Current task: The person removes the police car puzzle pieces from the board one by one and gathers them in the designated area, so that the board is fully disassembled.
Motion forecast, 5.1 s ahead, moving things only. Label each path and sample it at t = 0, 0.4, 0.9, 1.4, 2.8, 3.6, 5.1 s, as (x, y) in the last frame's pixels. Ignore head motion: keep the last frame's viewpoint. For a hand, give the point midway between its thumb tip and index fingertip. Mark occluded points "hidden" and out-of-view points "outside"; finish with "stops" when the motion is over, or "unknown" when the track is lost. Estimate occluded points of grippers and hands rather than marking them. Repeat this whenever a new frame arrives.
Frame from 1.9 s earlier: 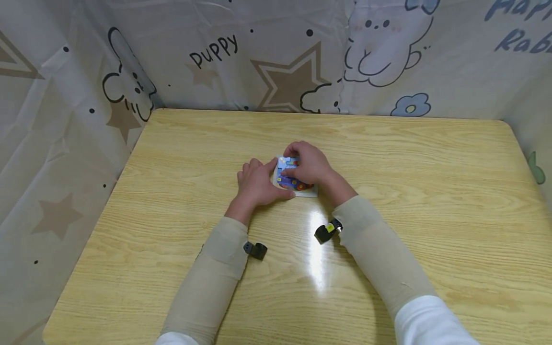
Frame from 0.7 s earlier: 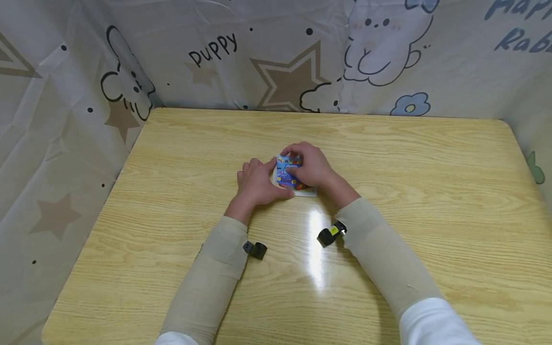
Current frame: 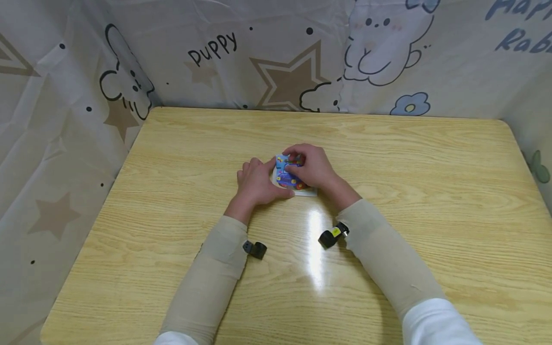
blue corner puzzle piece with yellow spot: (282, 161) (283, 161) (281, 162) (283, 162) (330, 156) (337, 159) hidden
right hand: (284, 161) (285, 161) (284, 162) (287, 164) (332, 158) (340, 160) (302, 163)

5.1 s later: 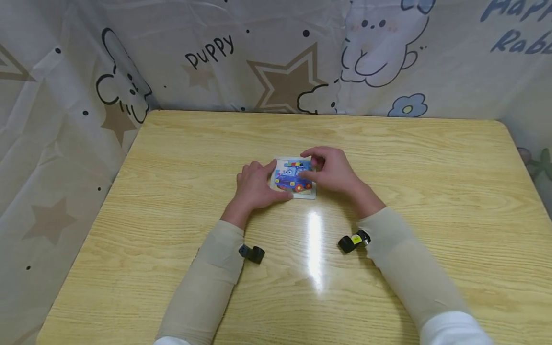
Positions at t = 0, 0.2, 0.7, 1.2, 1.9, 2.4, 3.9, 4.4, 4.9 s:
puzzle piece with police siren lights: (294, 165) (294, 165) (294, 165) (294, 165) (293, 166) (295, 164) (296, 167) (299, 166) (306, 167)
right hand: (299, 166) (292, 166) (285, 169) (286, 170) (285, 170) (286, 169) (293, 169) (296, 167) (306, 168)

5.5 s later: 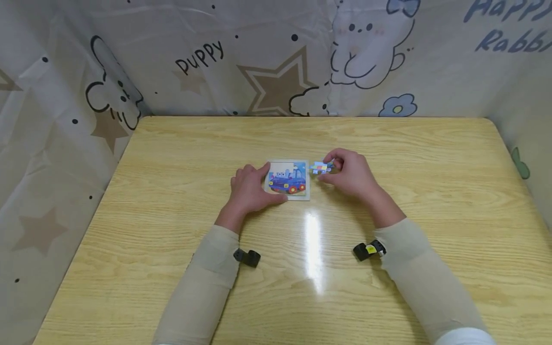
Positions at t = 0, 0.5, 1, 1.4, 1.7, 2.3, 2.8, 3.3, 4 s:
puzzle piece with police siren lights: (322, 168) (336, 166) (348, 164) stops
right hand: (320, 170) (337, 168) (347, 166) (347, 166) (347, 167) (346, 166) (341, 163) (320, 165) (300, 170)

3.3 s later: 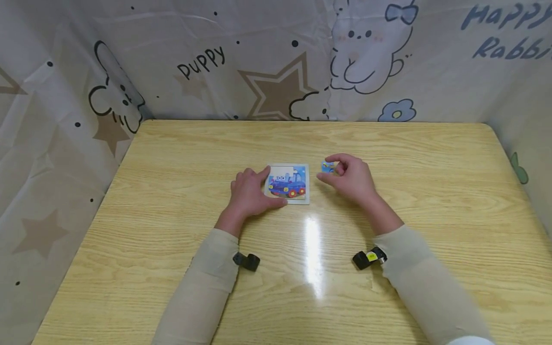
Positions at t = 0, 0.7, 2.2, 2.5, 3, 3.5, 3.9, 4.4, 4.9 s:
light blue sky corner puzzle piece: (300, 172) (300, 172) (300, 172) (302, 172) (299, 174) (298, 179) (306, 183) (330, 184) (351, 180)
right hand: (319, 169) (300, 173) (301, 174) (303, 175) (301, 177) (300, 181) (308, 185) (332, 186) (352, 181)

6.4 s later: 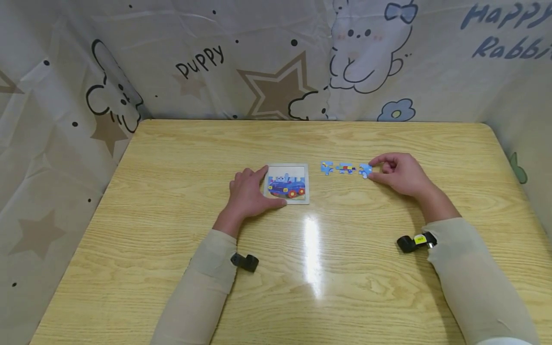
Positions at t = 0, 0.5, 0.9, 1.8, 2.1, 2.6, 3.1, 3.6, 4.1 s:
right hand: (366, 170) (365, 169) (360, 170) (324, 171) (311, 171) (290, 173) (280, 178) (278, 181) (278, 183)

